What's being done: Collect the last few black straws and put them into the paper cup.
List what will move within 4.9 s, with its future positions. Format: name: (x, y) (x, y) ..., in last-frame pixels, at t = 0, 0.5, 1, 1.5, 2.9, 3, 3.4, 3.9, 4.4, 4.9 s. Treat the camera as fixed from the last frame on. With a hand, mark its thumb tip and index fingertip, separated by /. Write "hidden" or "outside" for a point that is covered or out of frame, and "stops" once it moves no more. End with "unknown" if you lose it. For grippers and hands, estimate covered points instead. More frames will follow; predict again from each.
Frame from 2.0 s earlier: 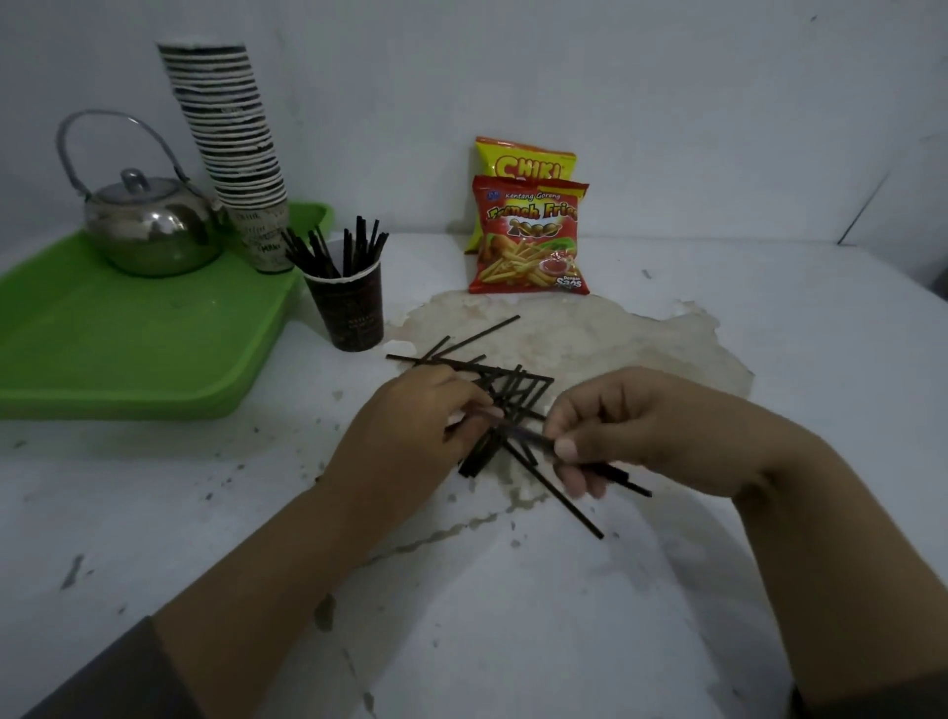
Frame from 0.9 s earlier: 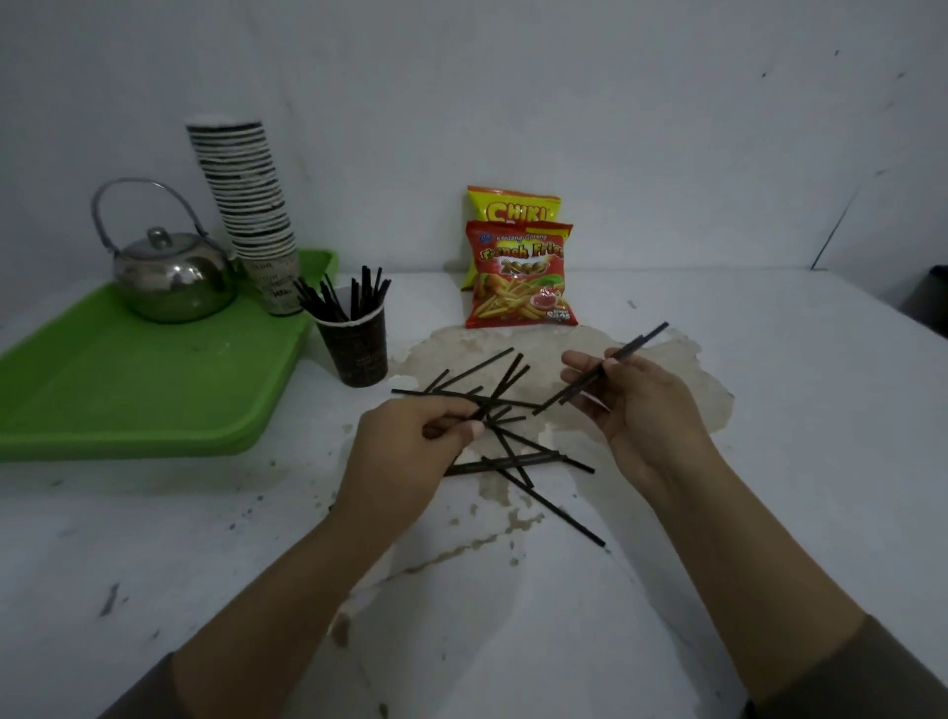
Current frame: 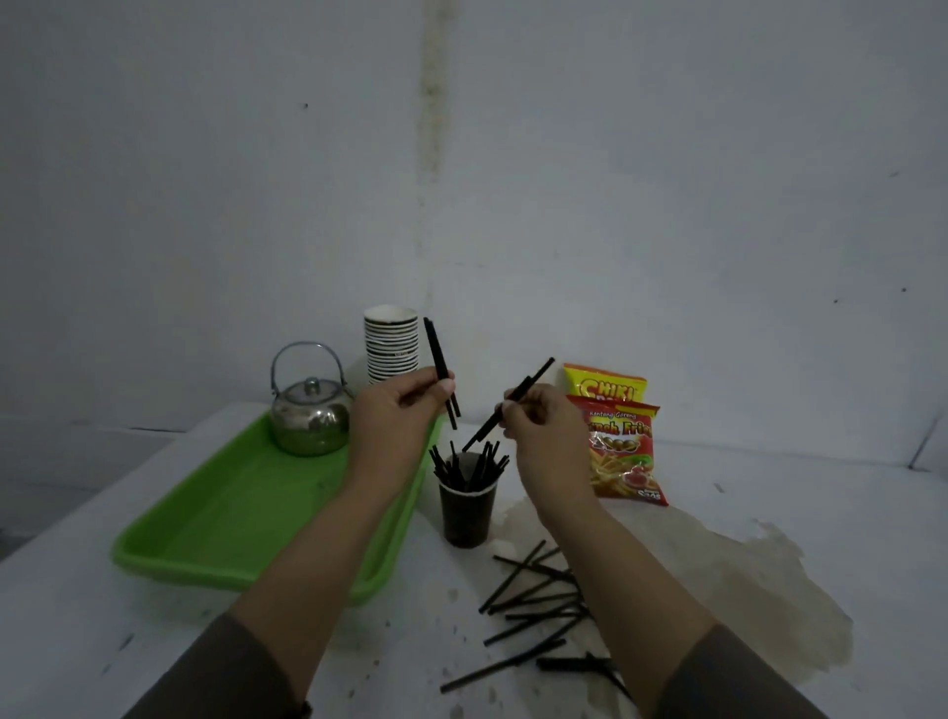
bunch of black straws: (510, 403) (475, 439) (471, 455) (483, 456) hidden hidden hidden hidden hidden hidden
bunch of black straws: (441, 374) (468, 421) (459, 458) (466, 456) hidden hidden hidden hidden hidden hidden
bunch of black straws: (578, 666) (578, 666) (578, 666) (578, 666) (578, 666) (578, 666) (585, 662) (664, 637) (664, 593) (665, 603)
bunch of black straws: hidden hidden hidden hidden hidden hidden hidden (538, 627) (528, 641) (513, 636)
left hand: (447, 380)/(445, 361) (469, 435)/(482, 398) (462, 438)/(473, 418) (478, 423)/(482, 394) (530, 595)/(551, 583) (551, 619)/(568, 605) (542, 606)/(558, 601) (563, 626)/(554, 621) (563, 628)/(565, 628) (521, 627)/(521, 627)
right hand: (507, 401)/(501, 400) (474, 446)/(471, 450) (481, 436)/(477, 408) (486, 400)/(481, 404) (614, 574)/(599, 569) (612, 623)/(601, 620) (592, 677)/(590, 669) (637, 615)/(636, 625) (666, 579)/(650, 572) (665, 580)/(647, 571)

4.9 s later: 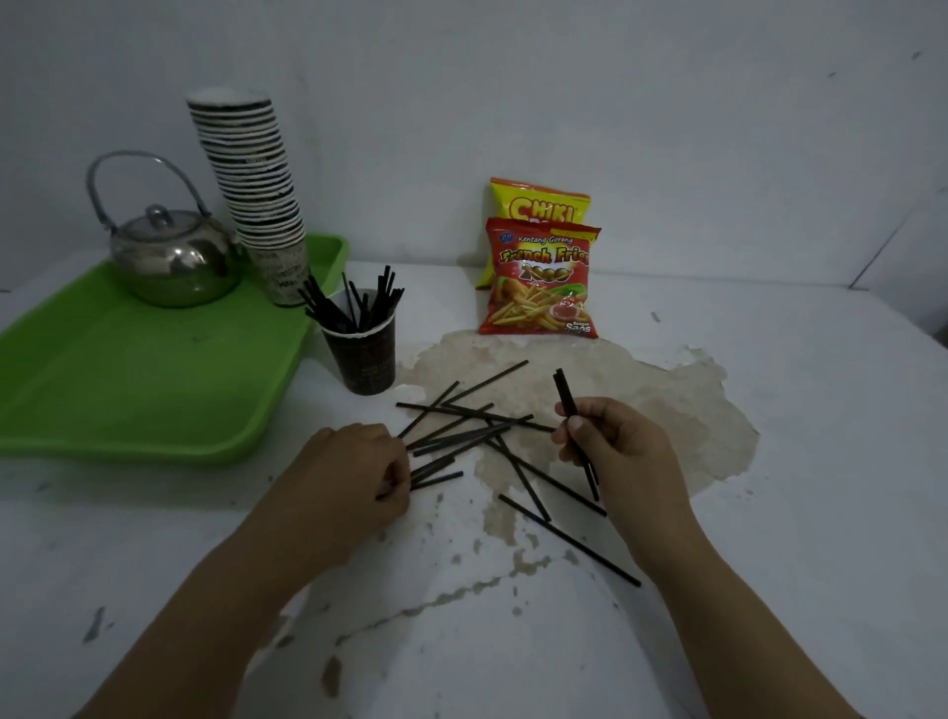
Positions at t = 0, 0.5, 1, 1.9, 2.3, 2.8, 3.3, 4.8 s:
bunch of black straws: (576, 434) (565, 435) (566, 437) (369, 138) (341, 250) hidden hidden hidden
bunch of black straws: (407, 480) (439, 482) (421, 482) (232, 85) (316, 198) (334, 229) (338, 288) hidden
left hand: (416, 471)/(416, 471) (440, 478)/(446, 477) (419, 503)/(421, 500) (236, 92)/(241, 61) (321, 205)/(328, 175) (338, 232)/(351, 220) (318, 274)/(322, 223) (482, 448)/(489, 425)
right hand: (573, 414)/(552, 406) (565, 414)/(546, 407) (566, 412)/(549, 407) (394, 161)/(385, 167) (353, 258)/(352, 260) (312, 149)/(314, 125) (328, 240)/(330, 246) (519, 473)/(509, 473)

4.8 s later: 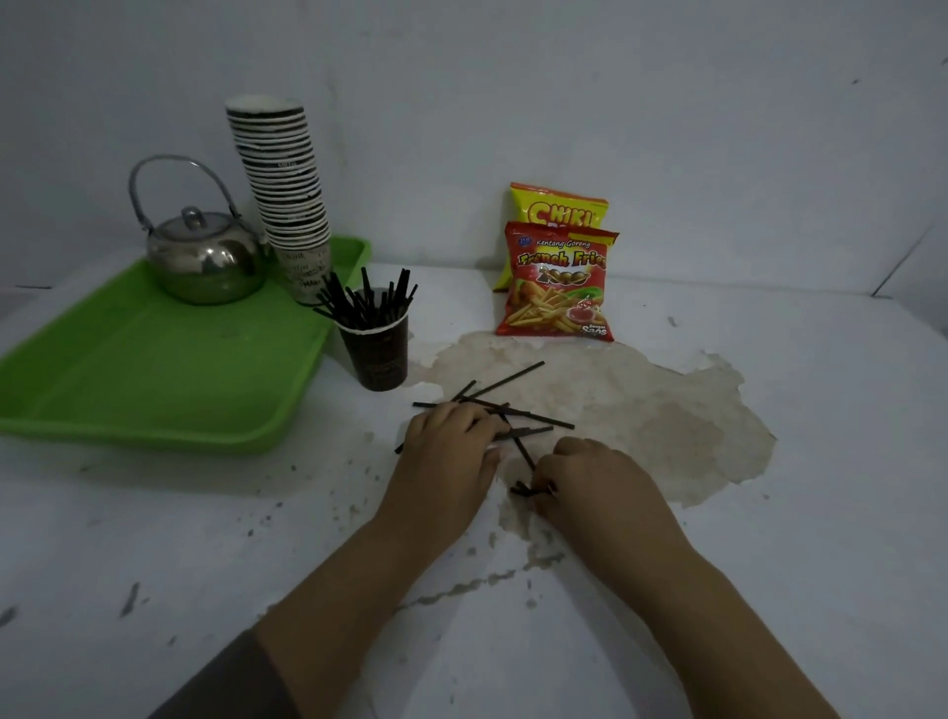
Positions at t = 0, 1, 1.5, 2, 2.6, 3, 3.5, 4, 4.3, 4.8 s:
bunch of black straws: (545, 494) (621, 448) (463, 234) (391, 275) hidden hidden hidden hidden hidden hidden
bunch of black straws: (492, 436) (491, 395) (338, 201) (346, 258) hidden hidden hidden hidden hidden hidden
pair of black straws: hidden (502, 413) (502, 413) (502, 413) (502, 413) (520, 413) (533, 421) (582, 404) (571, 401) (492, 446)
pair of black straws: hidden hidden (429, 423) (429, 423) (429, 423) (456, 419) (447, 422) (450, 435) (453, 423) (439, 382)
left hand: (499, 445)/(505, 423) (484, 401)/(497, 388) (338, 180)/(283, 71) (346, 248)/(336, 182) (365, 286)/(374, 273) (466, 398)/(478, 373) (444, 438)/(453, 435) (430, 448)/(454, 435) (454, 419)/(462, 423) (442, 375)/(455, 360)
right hand: (535, 470)/(525, 470) (618, 393)/(590, 370) (489, 181)/(473, 186) (388, 243)/(379, 201) (468, 297)/(455, 284) (510, 439)/(516, 426) (555, 430)/(547, 438) (581, 409)/(561, 410) (567, 409)/(548, 387) (506, 438)/(483, 465)

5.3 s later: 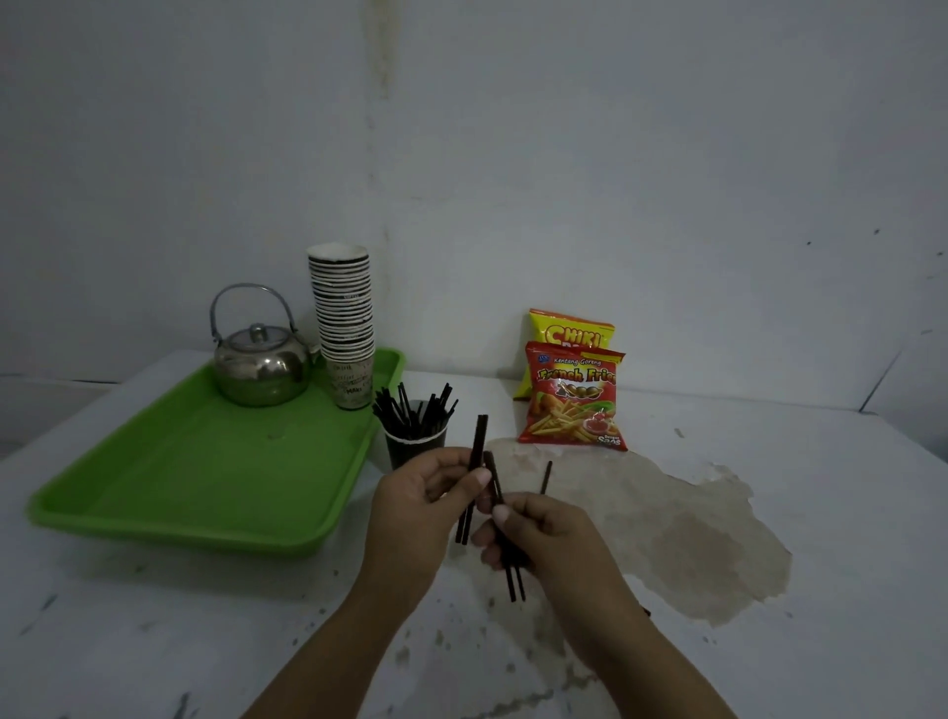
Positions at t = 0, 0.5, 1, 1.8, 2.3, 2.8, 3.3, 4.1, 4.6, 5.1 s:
pair of black straws: (505, 531) (402, 284) (399, 360) hidden hidden hidden hidden hidden hidden hidden
pair of black straws: (472, 479) (398, 303) (396, 370) hidden hidden hidden hidden hidden hidden hidden
single black straw: (575, 560) (575, 560) (575, 560) (575, 560) (616, 560) (674, 508) (667, 545) (434, 411) (397, 336) (386, 381)
single black straw: (545, 480) (545, 480) (545, 480) (545, 480) (553, 485) (567, 506) (598, 521) (436, 423) (419, 360) (407, 395)
left hand: (485, 469)/(485, 454) (419, 299)/(379, 204) (411, 373)/(409, 325) (553, 486)/(576, 473) (561, 494)/(552, 464) (544, 489)/(555, 463) (572, 524)/(589, 500) (433, 468)/(441, 441) (415, 399)/(407, 383) (437, 434)/(400, 363)
right hand: (495, 503)/(472, 515) (423, 310)/(415, 310) (425, 372)/(419, 336) (574, 513)/(566, 501) (571, 572)/(573, 577) (649, 513)/(629, 490) (637, 513)/(625, 511) (458, 386)/(440, 392) (459, 335)/(448, 335) (421, 393)/(412, 392)

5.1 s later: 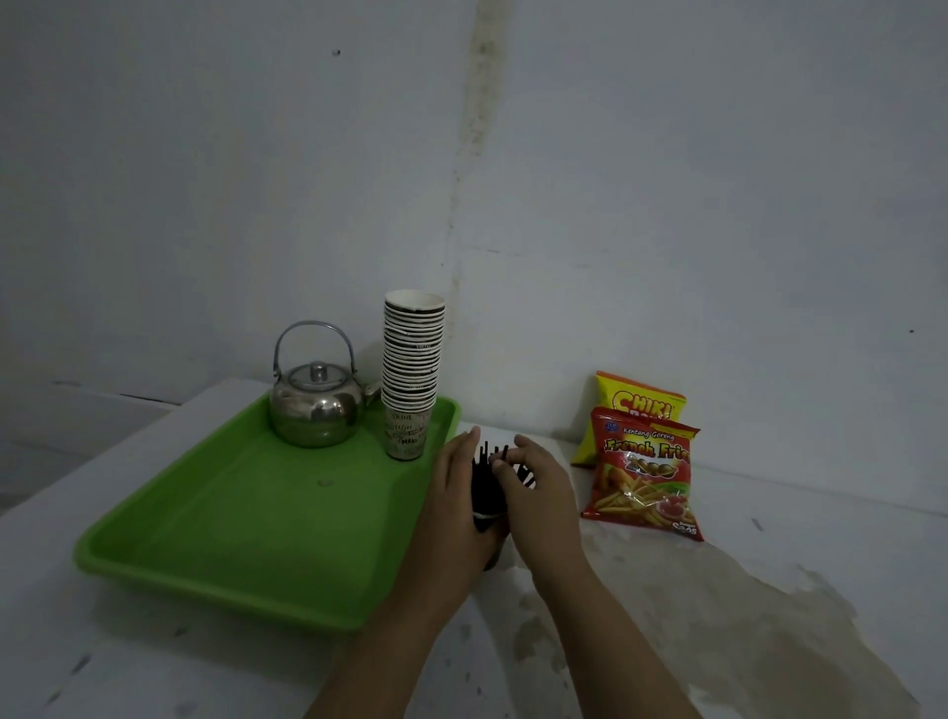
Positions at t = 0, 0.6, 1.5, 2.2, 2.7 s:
dark paper cup: (487, 531) (491, 528) (517, 501) (525, 439) (521, 441)
left hand: (508, 509)/(476, 425) (527, 506)/(435, 420) (530, 516)/(506, 464) (529, 451)/(507, 409) (516, 469)/(480, 414)
right hand: (494, 460)/(486, 459) (526, 445)/(542, 405) (539, 489)/(537, 465) (531, 444)/(541, 418) (534, 458)/(559, 421)

